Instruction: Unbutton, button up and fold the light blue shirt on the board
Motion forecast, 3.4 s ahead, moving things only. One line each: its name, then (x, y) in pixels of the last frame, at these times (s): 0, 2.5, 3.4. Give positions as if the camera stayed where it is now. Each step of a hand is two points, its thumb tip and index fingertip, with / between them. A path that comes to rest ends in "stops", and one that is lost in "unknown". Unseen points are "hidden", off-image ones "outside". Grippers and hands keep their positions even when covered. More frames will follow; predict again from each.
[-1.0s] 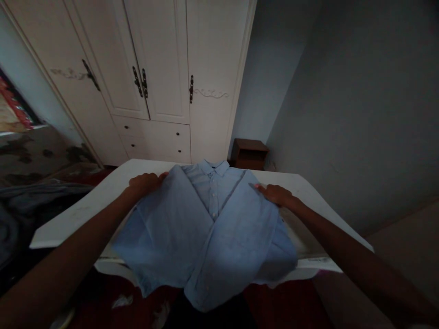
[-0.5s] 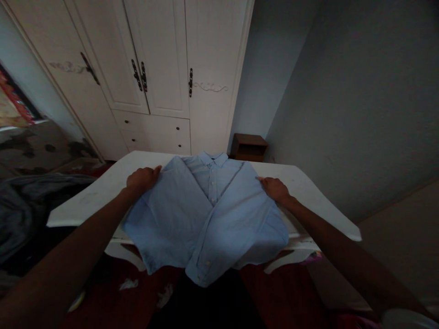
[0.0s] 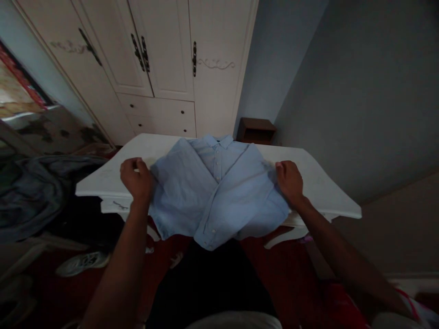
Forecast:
light blue shirt: (217, 190) (211, 204) (215, 204)
left hand: (139, 162)/(141, 160) (136, 274)/(156, 263) (151, 294)/(154, 281)
right hand: (278, 163)/(277, 166) (289, 273)/(290, 250) (294, 262)/(293, 253)

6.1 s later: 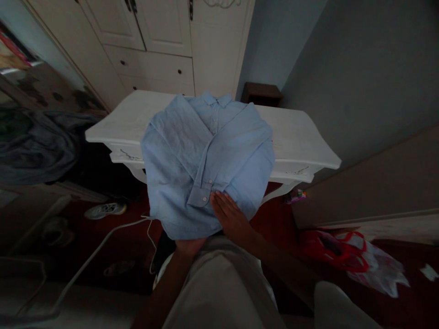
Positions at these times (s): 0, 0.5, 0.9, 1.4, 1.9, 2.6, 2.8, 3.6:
light blue shirt: (207, 166) (207, 164) (203, 153) (190, 118) (202, 127) (209, 101) (208, 103) (206, 123)
right hand: (220, 215)/(208, 200) (232, 199)/(212, 193) (234, 158)/(211, 173) (220, 118)/(210, 126) (220, 109)/(213, 115) (221, 74)/(212, 73) (222, 72)/(214, 71) (226, 93)/(230, 83)

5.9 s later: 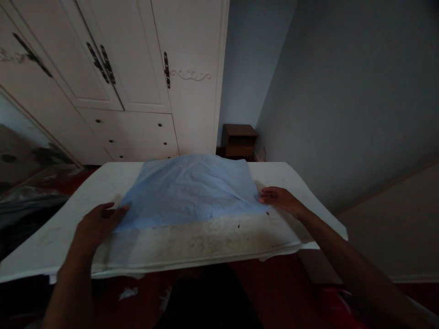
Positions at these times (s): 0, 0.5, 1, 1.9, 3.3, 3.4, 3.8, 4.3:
light blue shirt: (192, 192) (191, 195) (191, 194) (192, 195) (196, 200) stops
left hand: (127, 207)/(117, 208) (110, 223)/(109, 223) (119, 226)/(110, 217) (112, 221)/(106, 214) unknown
right hand: (260, 201)/(261, 194) (265, 205)/(266, 206) (261, 210)/(263, 195) (267, 197)/(265, 193) (257, 195)/(258, 196) (257, 191)/(259, 192) (208, 165)/(210, 157) (205, 173)/(208, 165)

